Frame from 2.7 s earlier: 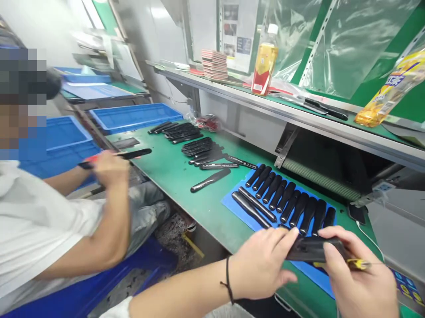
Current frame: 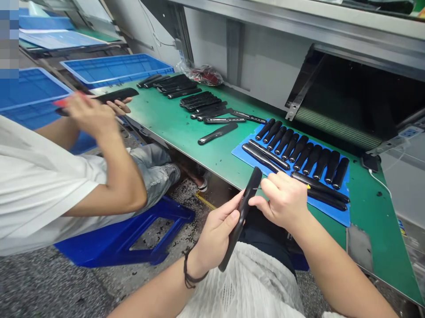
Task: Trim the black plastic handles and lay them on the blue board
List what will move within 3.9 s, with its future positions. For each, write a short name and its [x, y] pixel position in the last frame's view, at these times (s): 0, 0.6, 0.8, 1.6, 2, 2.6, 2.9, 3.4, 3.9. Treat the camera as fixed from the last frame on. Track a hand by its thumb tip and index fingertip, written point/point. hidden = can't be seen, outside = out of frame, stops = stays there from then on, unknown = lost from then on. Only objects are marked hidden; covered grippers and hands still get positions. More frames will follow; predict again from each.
yellow utility knife: [292, 184] [278, 202] [273, 207] [255, 223] [228, 231] [234, 243] [234, 229] [259, 210] [261, 208]
black plastic handle: [240, 217] [238, 206] [237, 202] [210, 197] [203, 194] [211, 223] [212, 232] [218, 231] [220, 226]
right hand: [247, 198]/[266, 197] [230, 222]/[252, 218] [228, 228]/[249, 223] [213, 242]/[232, 243] [211, 237]/[214, 223] [226, 231]/[225, 235] [221, 248]/[228, 230] [209, 257]/[236, 238] [229, 222]/[235, 225]

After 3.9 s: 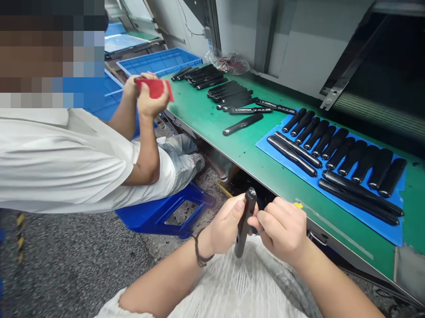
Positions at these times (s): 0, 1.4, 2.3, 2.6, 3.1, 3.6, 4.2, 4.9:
yellow utility knife: [291, 209] [294, 220] [285, 231] [283, 231] [279, 232] [258, 222] [266, 233] [283, 233]
black plastic handle: [245, 221] [250, 225] [241, 208] [235, 201] [230, 196] [226, 196] [247, 223] [249, 230]
left hand: [241, 197]/[250, 219] [252, 185]/[250, 211] [237, 164]/[241, 190] [224, 164]/[235, 180] [214, 168]/[224, 177] [208, 173]/[217, 180] [247, 210]/[242, 221] [250, 214]/[241, 222]
right hand: [254, 218]/[260, 222] [245, 231]/[262, 225] [228, 275]/[255, 246] [230, 253]/[253, 246] [239, 236]/[252, 232] [243, 226]/[247, 200] [258, 237]/[256, 225] [244, 247]/[265, 245]

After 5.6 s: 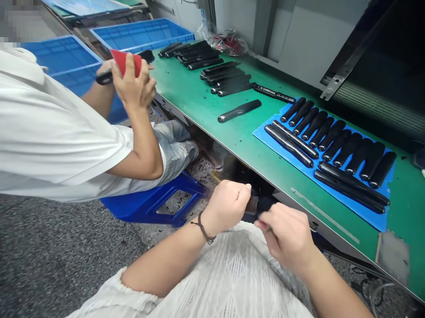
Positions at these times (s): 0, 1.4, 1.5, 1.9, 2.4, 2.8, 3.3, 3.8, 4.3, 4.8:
yellow utility knife: [266, 216] [283, 199] [289, 205] [315, 204] outside outside [411, 200] [259, 197] [251, 237] [258, 203]
black plastic handle: [250, 207] [240, 220] [239, 219] [229, 192] [241, 124] [250, 113] [239, 118] stops
black plastic handle: hidden hidden hidden hidden hidden hidden [325, 194] [215, 185] [222, 182] [227, 178]
left hand: [249, 186]/[236, 205] [257, 193]/[248, 214] [258, 194]/[247, 212] [252, 174]/[244, 182] [256, 120]/[251, 120] [271, 111]/[267, 106] [330, 176]/[347, 195] [209, 163]/[235, 159] [212, 158]/[232, 154] [217, 184]/[239, 178]
right hand: [256, 222]/[263, 225] [285, 199]/[280, 201] [281, 200]/[285, 208] [300, 196]/[298, 197] [414, 152]/outside outside [360, 180]/[368, 174] [248, 195]/[249, 182] [232, 240]/[229, 245] [232, 199]/[231, 208]

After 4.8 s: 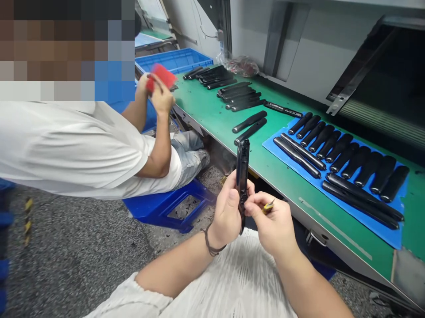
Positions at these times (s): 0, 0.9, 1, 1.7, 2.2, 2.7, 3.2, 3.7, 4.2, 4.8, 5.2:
yellow utility knife: [268, 208] [328, 179] [329, 181] [296, 202] [293, 210] [284, 218] [273, 221] [260, 223] [270, 212] [286, 207] [298, 211]
black plastic handle: [242, 184] [256, 207] [258, 208] [257, 198] [256, 194] [245, 183] [226, 178] [241, 198] [241, 213] [247, 222] [252, 216]
left hand: [235, 187]/[252, 184] [255, 198]/[260, 184] [256, 198]/[262, 184] [257, 181]/[264, 173] [256, 176]/[263, 170] [241, 164]/[248, 170] [219, 163]/[225, 169] [230, 182]/[223, 173] [236, 198]/[237, 209] [246, 207]/[244, 215] [247, 199]/[249, 215]
right hand: [245, 203]/[244, 211] [268, 186]/[292, 184] [270, 185]/[293, 186] [248, 212]/[268, 210] [245, 222]/[265, 218] [239, 230]/[257, 226] [261, 208]/[252, 192] [245, 220]/[246, 220] [263, 215]/[258, 205] [240, 240]/[261, 228] [247, 231]/[265, 222]

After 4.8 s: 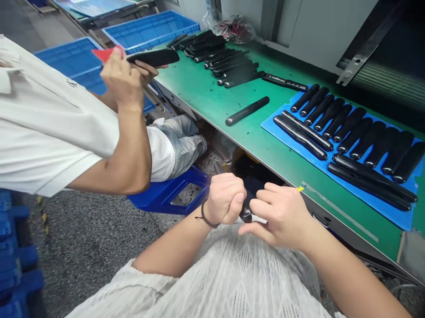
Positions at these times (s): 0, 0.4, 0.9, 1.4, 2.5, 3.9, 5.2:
yellow utility knife: [289, 194] [302, 199] [289, 193] hidden [294, 209] [284, 204] [285, 231]
black plastic handle: [245, 212] [250, 206] [250, 217] [251, 220] [252, 207] [209, 154] [251, 111]
black plastic handle: [299, 139] [299, 139] [299, 139] [299, 139] [299, 139] [299, 139] [263, 179]
left hand: [243, 195]/[241, 204] [244, 187]/[247, 204] [259, 187]/[261, 202] [262, 194]/[257, 214] [252, 165]/[254, 185] [194, 120]/[200, 139] [255, 143]/[270, 148]
right hand: [237, 232]/[261, 217] [245, 222]/[265, 211] [270, 201]/[278, 192] [266, 209]/[286, 202] [250, 225]/[265, 219] [273, 204]/[253, 178] [272, 229]/[261, 218]

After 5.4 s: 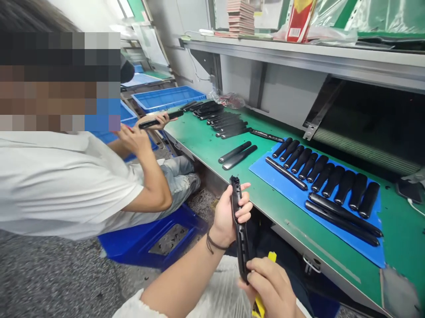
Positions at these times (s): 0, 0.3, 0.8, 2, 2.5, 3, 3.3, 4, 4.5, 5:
yellow utility knife: [265, 283] [258, 295] [250, 256] [239, 214] [284, 195] [279, 212] [273, 224] [270, 235] [268, 240] [246, 237]
black plastic handle: [240, 230] [237, 230] [228, 227] [206, 216] [226, 237] [233, 234] [232, 228] [234, 219] [222, 211] [211, 205]
left hand: [232, 184]/[248, 185] [232, 186]/[253, 187] [225, 188]/[249, 188] [208, 185]/[223, 183] [235, 203]/[245, 193] [240, 196]/[249, 188] [240, 190]/[250, 185] [238, 183]/[246, 180] [217, 179]/[223, 181] [202, 179]/[208, 181]
right hand: [249, 278]/[249, 279] [237, 294]/[235, 306] [230, 242]/[227, 249] [229, 221]/[233, 206] [231, 216]/[257, 204] [232, 225]/[253, 222] [223, 246]/[246, 235] [218, 269]/[246, 254] [219, 262]/[241, 261] [246, 240]/[235, 215]

